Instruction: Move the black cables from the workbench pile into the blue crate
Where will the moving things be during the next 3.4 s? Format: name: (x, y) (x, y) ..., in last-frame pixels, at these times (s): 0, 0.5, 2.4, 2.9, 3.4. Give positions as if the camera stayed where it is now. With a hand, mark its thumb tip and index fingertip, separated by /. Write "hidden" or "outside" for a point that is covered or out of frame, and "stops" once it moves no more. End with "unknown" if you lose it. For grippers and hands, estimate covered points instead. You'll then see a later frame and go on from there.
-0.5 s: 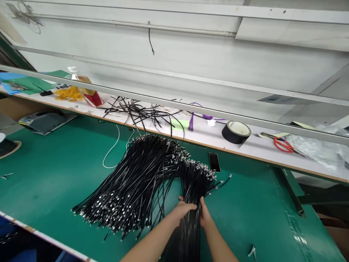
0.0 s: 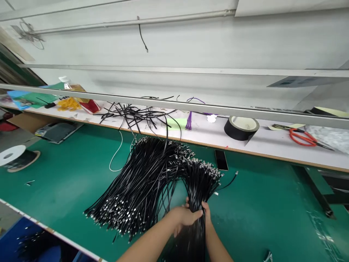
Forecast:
bundle of black cables: (196, 209) (202, 204) hidden hidden outside
right hand: (201, 198)/(187, 201) (207, 196)/(196, 199) unknown

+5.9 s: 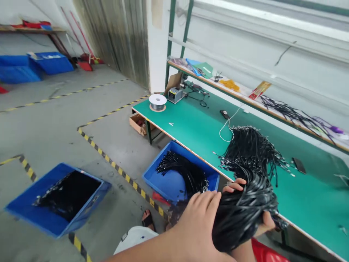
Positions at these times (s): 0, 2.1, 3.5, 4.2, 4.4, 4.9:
bundle of black cables: (240, 218) (189, 172) (187, 175) (201, 199) (198, 215) (201, 230)
left hand: outside/(221, 193) (176, 171)/(188, 168) (178, 172)/(188, 173) (188, 190)/(202, 192) (184, 202)/(200, 204) (182, 210)/(202, 214)

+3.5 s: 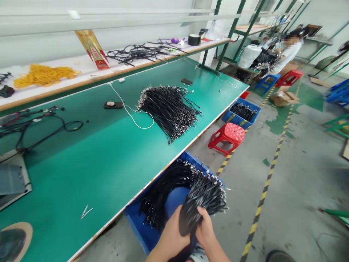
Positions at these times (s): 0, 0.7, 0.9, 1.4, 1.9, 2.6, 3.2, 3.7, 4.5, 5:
bundle of black cables: (192, 211) (218, 200) (233, 210) (253, 224) (193, 225) (165, 230) (167, 251) (172, 248) (174, 208) (167, 211)
left hand: (188, 231)/(190, 209) (211, 220)/(211, 194) (224, 230)/(221, 201) (241, 252)/(237, 212) (182, 248)/(187, 218) outside/(153, 217) outside outside (168, 229)/(164, 206) (153, 238)/(155, 212)
right hand: (197, 207)/(193, 206) (228, 197)/(222, 189) (243, 206)/(233, 193) (267, 223)/(252, 201) (203, 227)/(195, 203) (176, 225)/(165, 212) (186, 229)/(174, 203) (194, 222)/(182, 199) (178, 221)/(174, 202) (167, 223)/(163, 212)

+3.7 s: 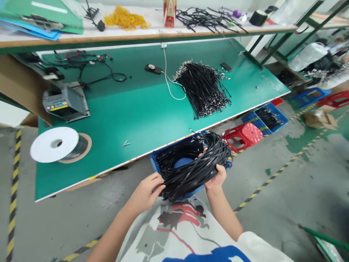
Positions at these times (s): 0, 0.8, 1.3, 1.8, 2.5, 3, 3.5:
bundle of black cables: (195, 173) (196, 157) (190, 157) (181, 161) (173, 162) (173, 163) hidden
single black cable: hidden hidden hidden hidden (219, 184) (251, 213) (214, 181)
left hand: (164, 183)/(163, 189) (192, 164)/(185, 156) (179, 167)/(176, 158) (164, 171)/(167, 177) (168, 165)/(171, 172) (167, 164)/(174, 167) unknown
right hand: (216, 164)/(207, 150) (202, 161)/(198, 152) (193, 160)/(190, 154) (186, 170)/(182, 165) (216, 187)/(204, 190) (242, 225)/(224, 231) (203, 183)/(191, 178)

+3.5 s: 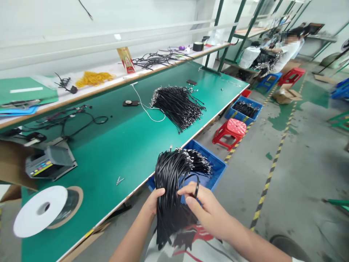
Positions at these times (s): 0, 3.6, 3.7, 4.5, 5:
bundle of black cables: hidden (195, 180) (192, 184) (195, 175) (189, 173)
right hand: (186, 195)/(176, 194) (200, 174)/(197, 174) (199, 175)/(197, 175) unknown

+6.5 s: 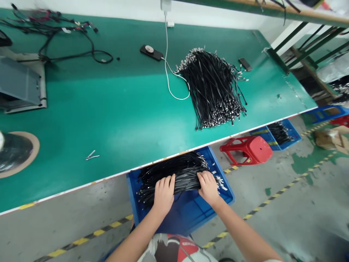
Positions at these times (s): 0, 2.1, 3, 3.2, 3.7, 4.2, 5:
bundle of black cables: (183, 182) (187, 198) (188, 204) (183, 201) (182, 203) (182, 203) (182, 195)
left hand: (168, 191)/(175, 175) (180, 200)/(180, 182) (195, 201)/(195, 187) (178, 186)/(182, 179) (179, 169)/(183, 169) (177, 174)/(183, 169) (192, 200)/(185, 187)
right hand: (201, 185)/(195, 174) (202, 181)/(216, 182) (208, 185)/(222, 192) (195, 174)/(196, 165) (187, 173)/(186, 170) (187, 171)/(185, 164) (194, 191)/(188, 181)

